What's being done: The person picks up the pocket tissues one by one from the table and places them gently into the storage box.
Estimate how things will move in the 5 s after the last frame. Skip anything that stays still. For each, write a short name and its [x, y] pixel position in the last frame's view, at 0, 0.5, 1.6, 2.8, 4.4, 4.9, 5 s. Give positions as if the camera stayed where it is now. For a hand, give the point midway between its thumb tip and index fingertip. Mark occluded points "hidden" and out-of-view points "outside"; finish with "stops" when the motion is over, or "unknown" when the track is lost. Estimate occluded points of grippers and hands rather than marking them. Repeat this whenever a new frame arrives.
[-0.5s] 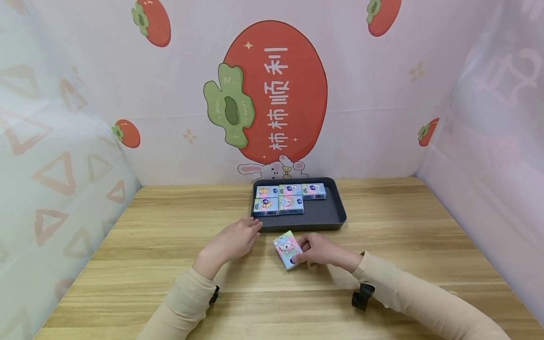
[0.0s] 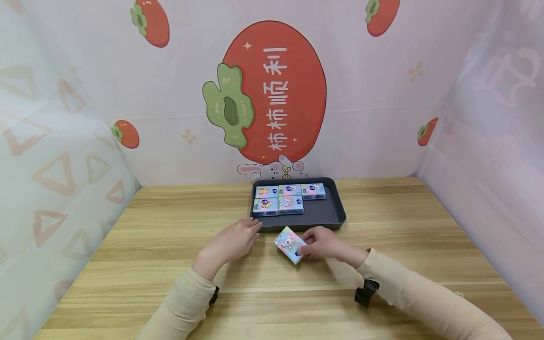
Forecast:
pastel cartoon pocket tissue pack: [292, 245] [295, 237] [309, 212] [319, 198] stops
right hand: [296, 249] [301, 239] [314, 210] [324, 195] stops

